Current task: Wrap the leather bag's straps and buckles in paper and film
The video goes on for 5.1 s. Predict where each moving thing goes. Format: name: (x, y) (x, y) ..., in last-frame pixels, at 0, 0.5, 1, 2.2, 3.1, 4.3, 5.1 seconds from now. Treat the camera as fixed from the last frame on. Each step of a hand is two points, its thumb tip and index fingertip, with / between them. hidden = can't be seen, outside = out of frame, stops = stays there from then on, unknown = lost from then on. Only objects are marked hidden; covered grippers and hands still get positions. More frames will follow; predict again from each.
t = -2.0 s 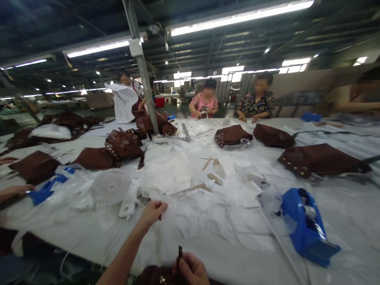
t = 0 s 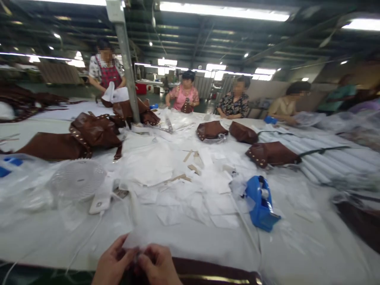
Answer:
brown leather bag with gold zipper and buckle strap: (199, 274) (203, 276) outside outside outside outside outside
small white wrapping sheet: (134, 241) (126, 252) (133, 262) (141, 248) (139, 253) (145, 256) (139, 250)
right hand: (139, 255)/(138, 263) (134, 272)/(138, 260) (145, 270)/(144, 264) (147, 261)/(147, 267) (144, 260)/(144, 266) (145, 261)/(142, 269) (148, 251)/(146, 259)

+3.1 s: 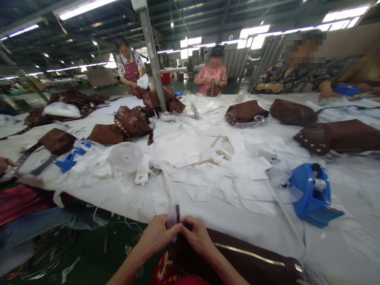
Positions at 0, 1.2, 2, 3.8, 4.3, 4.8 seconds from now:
small white wrapping sheet: (174, 219) (179, 222) (174, 217) hidden hidden (187, 220)
left hand: (177, 223)/(174, 229) (178, 223)/(178, 227) (177, 214)/(172, 223) unknown

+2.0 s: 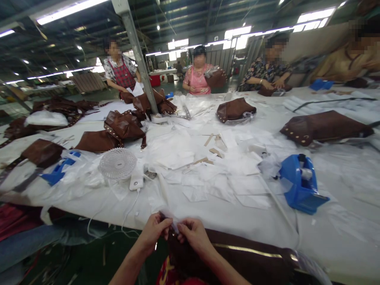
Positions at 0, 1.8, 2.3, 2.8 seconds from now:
small white wrapping sheet: (172, 221) hidden hidden (185, 222)

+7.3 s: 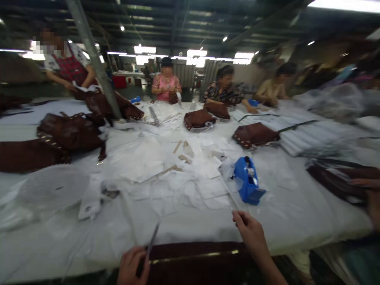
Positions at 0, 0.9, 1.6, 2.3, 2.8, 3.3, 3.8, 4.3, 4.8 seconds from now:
brown leather bag with gold zipper and buckle strap: (199, 261) (199, 262) (198, 262) (199, 261) (198, 260) (201, 270) (197, 269) (194, 262) (197, 265)
small white wrapping sheet: (153, 238) (151, 235) (150, 237) (143, 237) (154, 239) (154, 237) (157, 241) stops
strip of clear tape: (233, 207) (153, 239) hidden hidden hidden hidden hidden hidden hidden
left hand: (147, 256)/(148, 255) (140, 255)/(145, 252) (140, 255)/(144, 254) (140, 253)/(143, 252) (140, 254)/(143, 251) (143, 260)/(149, 249) outside (107, 271)/(102, 269) (74, 243)/(114, 219)
right hand: (235, 213)/(233, 216) (146, 244)/(148, 243) (148, 250)/(144, 254) (155, 242)/(153, 234) (146, 246)/(148, 248) (148, 242)/(152, 246) (150, 240)/(154, 241) (151, 243)/(155, 244) (152, 245)/(156, 245)

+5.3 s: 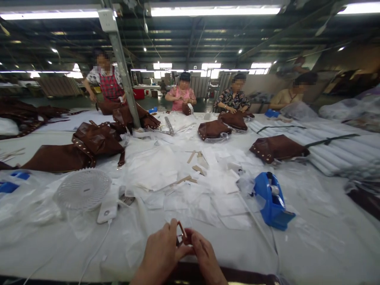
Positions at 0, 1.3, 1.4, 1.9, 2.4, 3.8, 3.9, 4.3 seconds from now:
brown leather bag with gold zipper and buckle strap: (220, 277) (166, 242) (165, 243) (202, 274) outside stops
small white wrapping sheet: (203, 204) (205, 194) (206, 195) (193, 218) (199, 240) (207, 233) (207, 235) (205, 239)
left hand: (187, 243)/(179, 228) (175, 211)/(175, 215) (173, 211)/(173, 215) (184, 217)/(183, 212) (200, 239)/(197, 244) (185, 215)/(188, 235) (180, 213)/(184, 229) (171, 227)/(174, 227)
right hand: (190, 234)/(183, 230) (202, 202)/(204, 207) (203, 202)/(205, 206) (198, 220)/(202, 227) (203, 236)/(200, 240) (210, 223)/(211, 224) (209, 224)/(210, 224) (206, 229)/(207, 229)

